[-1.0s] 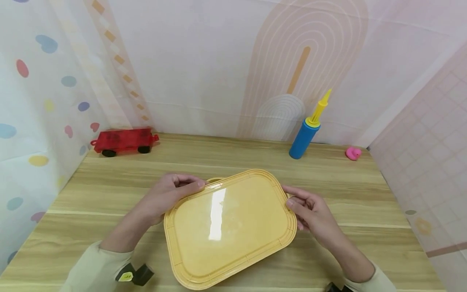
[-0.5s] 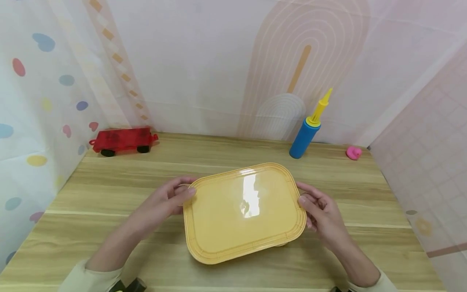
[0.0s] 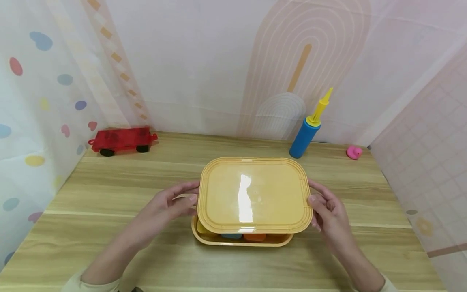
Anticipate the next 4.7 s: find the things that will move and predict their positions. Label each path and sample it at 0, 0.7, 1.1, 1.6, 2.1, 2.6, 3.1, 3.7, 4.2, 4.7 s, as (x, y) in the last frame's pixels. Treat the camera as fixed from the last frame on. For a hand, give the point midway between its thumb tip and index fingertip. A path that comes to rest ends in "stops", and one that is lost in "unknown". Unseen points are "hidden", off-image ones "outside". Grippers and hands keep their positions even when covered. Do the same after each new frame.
yellow plastic box lid: (255, 195) (250, 198) (250, 192) (253, 179) (254, 184) (252, 187) (247, 190) (246, 204) (246, 207) (244, 209)
left hand: (190, 188) (187, 191) (186, 189) (185, 184) (176, 183) (179, 187) (178, 195) (184, 207) (186, 208) (185, 210)
right hand: (295, 187) (292, 194) (294, 191) (303, 184) (305, 183) (302, 183) (295, 193) (285, 208) (280, 208) (278, 211)

